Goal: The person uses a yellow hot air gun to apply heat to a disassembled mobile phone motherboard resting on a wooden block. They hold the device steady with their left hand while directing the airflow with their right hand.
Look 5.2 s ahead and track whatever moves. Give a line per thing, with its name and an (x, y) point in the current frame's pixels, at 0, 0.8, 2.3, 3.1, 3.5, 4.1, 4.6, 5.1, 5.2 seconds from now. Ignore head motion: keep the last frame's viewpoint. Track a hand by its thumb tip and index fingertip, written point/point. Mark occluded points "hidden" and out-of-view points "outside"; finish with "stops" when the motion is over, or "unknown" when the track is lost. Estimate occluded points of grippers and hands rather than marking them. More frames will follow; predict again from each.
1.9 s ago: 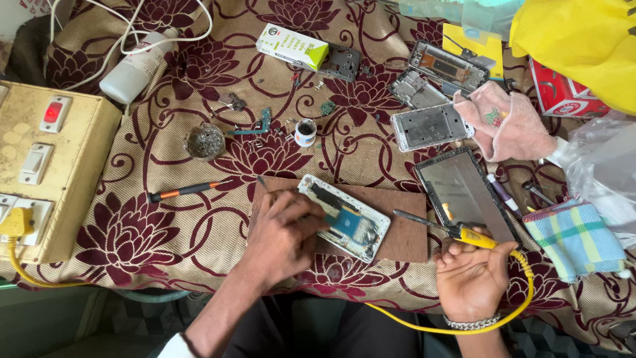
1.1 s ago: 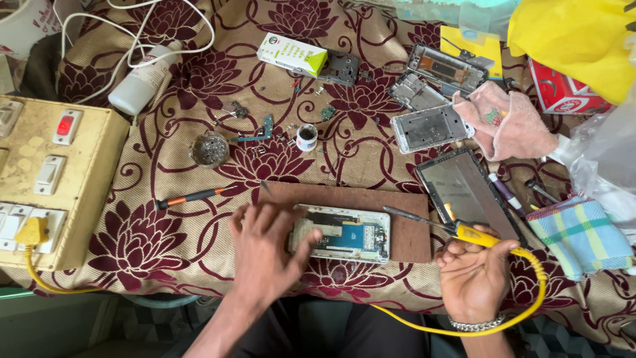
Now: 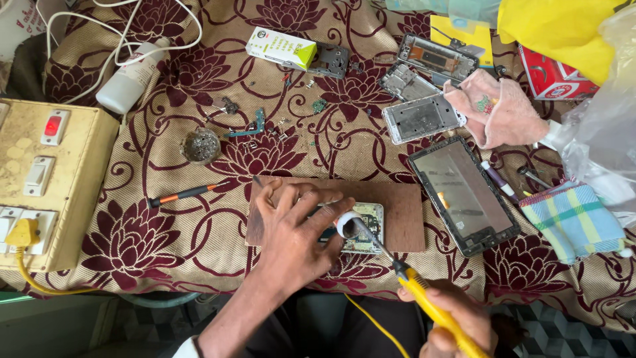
yellow soldering iron: (417, 288) (420, 302) (417, 285) (401, 294) (406, 291) (376, 317) (384, 303) (396, 285) (399, 283)
small white flux jar: (347, 224) (351, 243) (341, 239) (329, 232) (328, 228) (322, 229) (329, 233) (324, 227) (326, 224)
left hand: (336, 236)/(351, 203) (338, 253)/(361, 222) (329, 240)/(344, 219) (332, 239)/(325, 219) (322, 237)/(322, 215) (318, 241)/(314, 222) (326, 237)/(320, 227) (324, 231)/(311, 220) (326, 232)/(308, 218)
right hand: (424, 327)/(430, 290) (439, 350)/(445, 307) (474, 316)/(438, 279) (454, 334)/(424, 293) (465, 337)/(430, 292) outside/(385, 327) (397, 335)/(389, 294) (447, 319)/(416, 281) (449, 318)/(418, 279)

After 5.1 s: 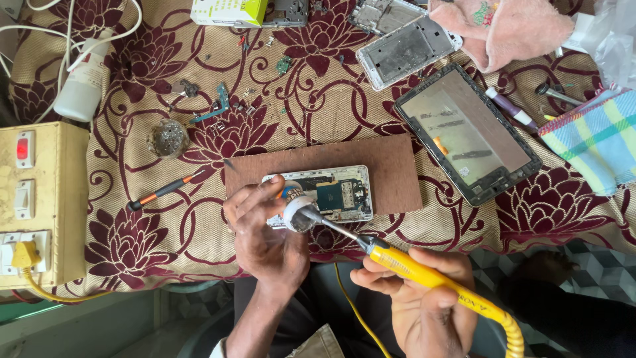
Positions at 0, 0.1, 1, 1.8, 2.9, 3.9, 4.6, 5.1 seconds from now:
yellow soldering iron: (394, 260) (396, 257) (393, 279) (406, 251) (427, 219) (471, 213) (467, 221) (486, 215)
small white flux jar: (297, 209) (298, 205) (307, 220) (313, 211) (289, 177) (248, 106) stops
left hand: (305, 210)/(282, 203) (306, 211)/(278, 202) (308, 219)/(298, 209) (298, 219)/(312, 204) (278, 189)/(283, 167) (251, 137)/(229, 101) (268, 179)/(263, 166) (268, 182)/(264, 170)
right hand: (454, 295)/(419, 250) (456, 294)/(421, 248) (434, 340)/(419, 285) (463, 290)/(431, 243) (492, 249)/(452, 211) (543, 206)/(484, 205) (546, 219)/(486, 216) (567, 213)/(502, 212)

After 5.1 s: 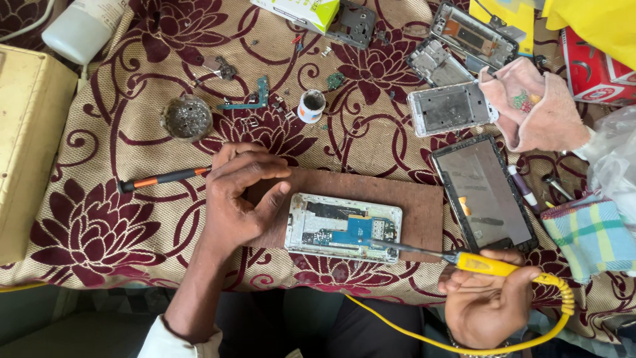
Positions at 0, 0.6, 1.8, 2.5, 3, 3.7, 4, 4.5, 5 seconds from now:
yellow soldering iron: (474, 263) (478, 265) (481, 289) (480, 292) (470, 297) (465, 293) (457, 292) (464, 308) (468, 319)
right hand: (544, 277)/(489, 263) (553, 284)/(492, 266) (503, 332)/(554, 330) (503, 335)/(568, 325) (499, 340)/(506, 303) (485, 313)/(484, 290) (496, 329)/(499, 289) (495, 340)/(494, 312) (503, 333)/(473, 311)

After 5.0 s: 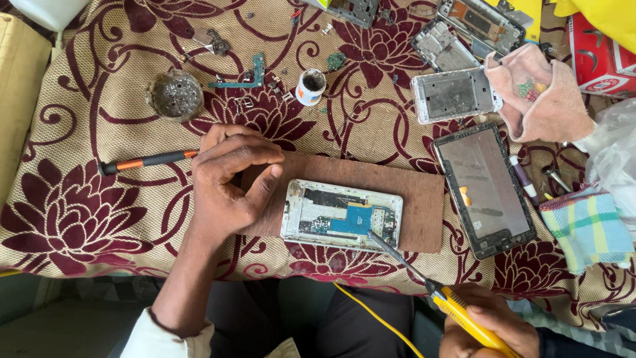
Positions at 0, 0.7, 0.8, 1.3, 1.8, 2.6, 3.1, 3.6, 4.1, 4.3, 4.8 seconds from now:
yellow soldering iron: (451, 305) (449, 290) (448, 293) (445, 310) (448, 321) (442, 311) (429, 325) (418, 334) stops
right hand: (484, 318)/(456, 298) (478, 300)/(451, 277) (488, 330)/(486, 296) (470, 342)/(469, 316) (455, 345)/(469, 325) (472, 336)/(469, 319) (434, 337)/(443, 323) (423, 348)/(430, 334) (422, 353)/(428, 333) (419, 348)/(429, 327) (418, 353)/(428, 332)

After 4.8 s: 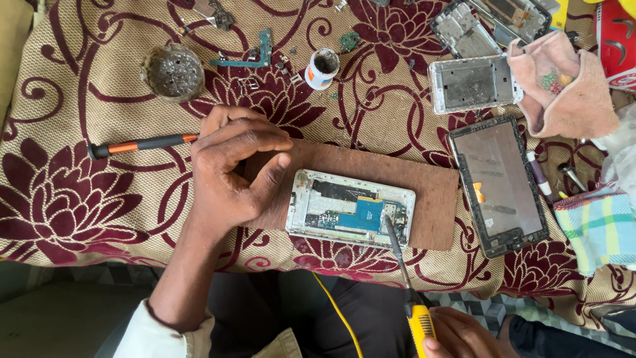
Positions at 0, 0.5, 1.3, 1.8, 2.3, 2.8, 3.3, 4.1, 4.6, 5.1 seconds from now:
yellow soldering iron: (420, 324) (417, 315) (417, 329) (421, 340) (417, 325) (415, 334) (428, 334) (416, 314) (424, 303) (419, 309)
left hand: (288, 162)/(285, 144) (288, 161)/(287, 143) (289, 159)/(286, 141) (288, 158)/(286, 142) (289, 159)/(288, 143) (287, 161)/(286, 143) (307, 219)/(308, 164) (319, 250)/(321, 176) (318, 247)/(316, 171) (320, 244)/(316, 174)
right hand: (419, 346)/(433, 329) (418, 324)/(428, 316) (417, 343)/(429, 329) (426, 351)/(428, 338) (416, 345)/(425, 324) (415, 346)/(425, 335) (427, 351)/(434, 333) (424, 326)/(432, 315) (431, 333)/(440, 302) (419, 341)/(431, 309)

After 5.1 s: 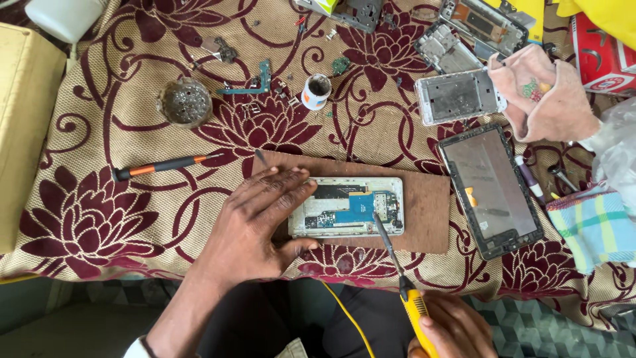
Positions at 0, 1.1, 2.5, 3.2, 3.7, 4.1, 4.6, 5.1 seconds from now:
yellow soldering iron: (416, 309) (415, 309) (446, 288) (447, 283) (439, 287) (439, 279) (430, 285) (431, 287)
right hand: (419, 340)/(427, 308) (421, 340)/(429, 312) (470, 325)/(476, 294) (466, 320)/(472, 281) (450, 319)/(454, 280) (456, 319)/(457, 268) (461, 330)/(451, 282) (466, 326)/(452, 282)

